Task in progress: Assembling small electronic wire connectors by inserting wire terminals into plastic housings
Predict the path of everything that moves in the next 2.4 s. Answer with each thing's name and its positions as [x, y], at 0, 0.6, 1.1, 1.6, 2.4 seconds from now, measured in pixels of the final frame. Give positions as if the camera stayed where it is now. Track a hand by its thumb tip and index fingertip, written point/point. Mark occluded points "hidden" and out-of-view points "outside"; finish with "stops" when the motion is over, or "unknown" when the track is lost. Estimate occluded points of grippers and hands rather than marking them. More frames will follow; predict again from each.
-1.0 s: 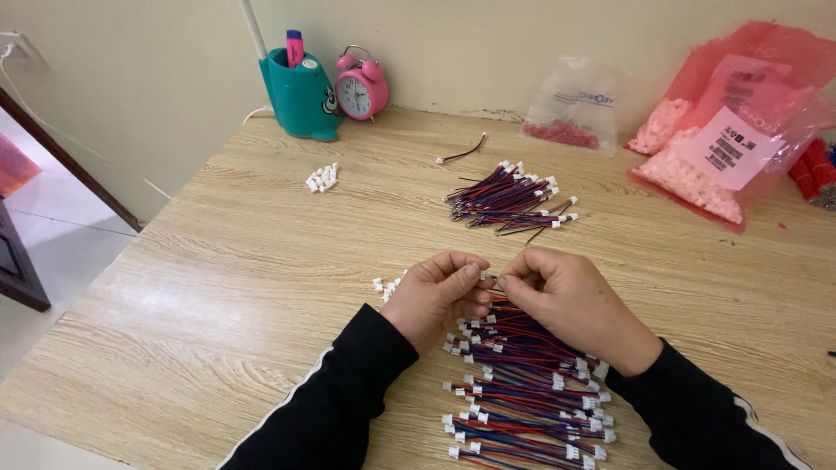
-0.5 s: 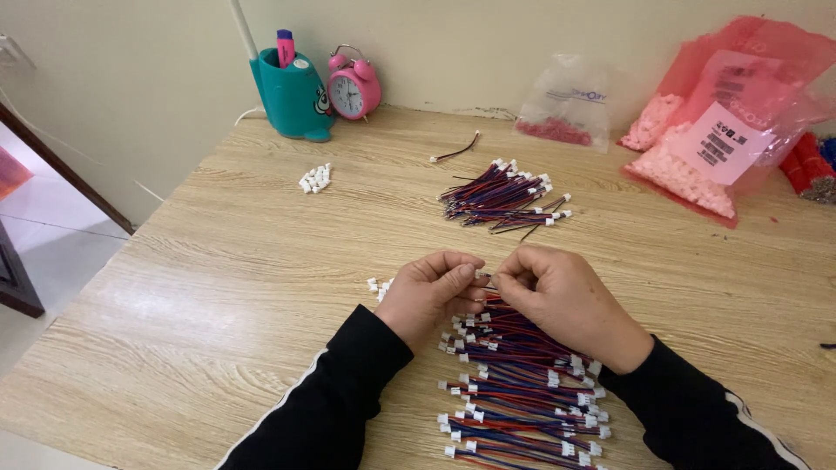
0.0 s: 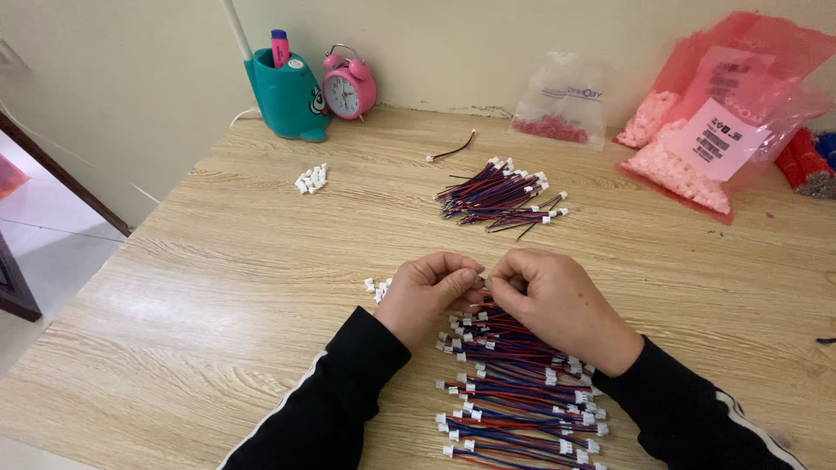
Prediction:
left hand: [473, 273]/[478, 269] [463, 259]/[472, 259] [467, 262]/[474, 262] stops
right hand: [489, 278]/[492, 288] [481, 279]/[472, 274] [491, 275]/[497, 282] [492, 275]/[496, 281] [482, 277]/[485, 280]

